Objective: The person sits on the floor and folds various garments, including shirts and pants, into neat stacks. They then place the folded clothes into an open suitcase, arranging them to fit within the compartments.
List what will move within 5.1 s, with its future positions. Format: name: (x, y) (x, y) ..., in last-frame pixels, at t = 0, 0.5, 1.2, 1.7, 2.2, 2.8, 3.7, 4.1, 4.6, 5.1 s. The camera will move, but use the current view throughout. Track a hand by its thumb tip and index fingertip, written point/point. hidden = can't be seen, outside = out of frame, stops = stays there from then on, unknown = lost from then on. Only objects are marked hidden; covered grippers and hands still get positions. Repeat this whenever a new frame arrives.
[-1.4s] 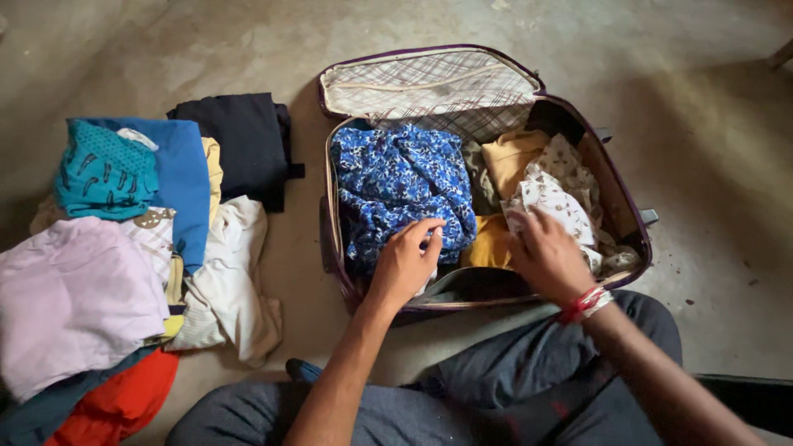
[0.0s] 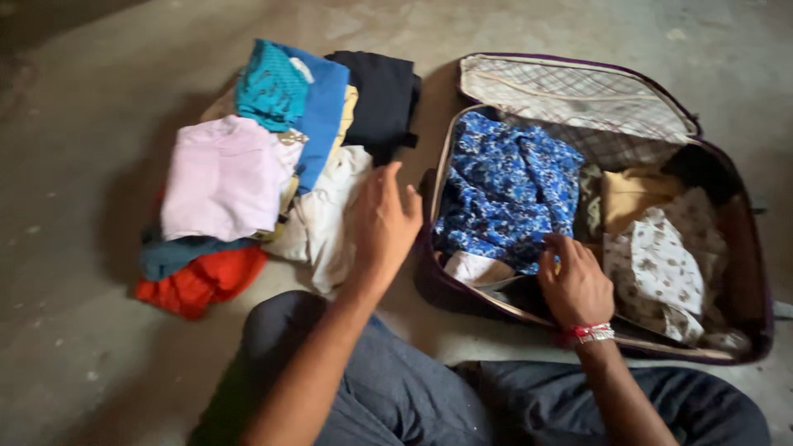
folded pale pink garment: (223, 178) (223, 178) (229, 160) (339, 114) (524, 113) (512, 180) (535, 206) (651, 186) (642, 179) (615, 187)
left hand: (408, 184)/(394, 161) (305, 200)/(258, 154) (257, 186)/(236, 142) (322, 167)/(313, 109) (469, 176)/(490, 118) (499, 223)/(512, 183) (517, 251)/(543, 222) (524, 225)/(527, 202) (520, 221)/(521, 201) (520, 222)/(521, 199)
right hand: (545, 251)/(548, 239) (551, 254)/(550, 245) (553, 250)/(554, 243) (552, 249)/(555, 241) (548, 247)/(551, 238) (559, 231)/(550, 226) (568, 226)/(558, 222) (681, 212)/(676, 196) (660, 198)/(665, 179) (628, 203)/(640, 201)

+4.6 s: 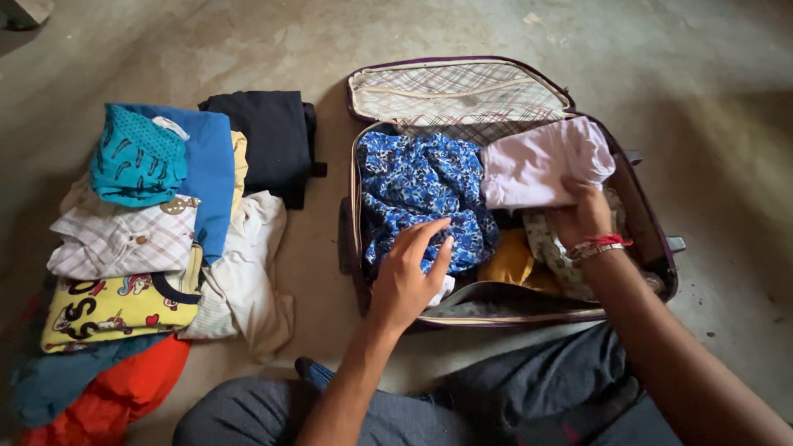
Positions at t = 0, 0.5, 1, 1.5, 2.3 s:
folded pale pink garment: (545, 164) (523, 173) (517, 176) (513, 177) (522, 177)
right hand: (564, 177)/(563, 158) (538, 185)/(547, 179) (536, 205)/(549, 166) (521, 210)/(532, 176) (504, 246)/(508, 224)

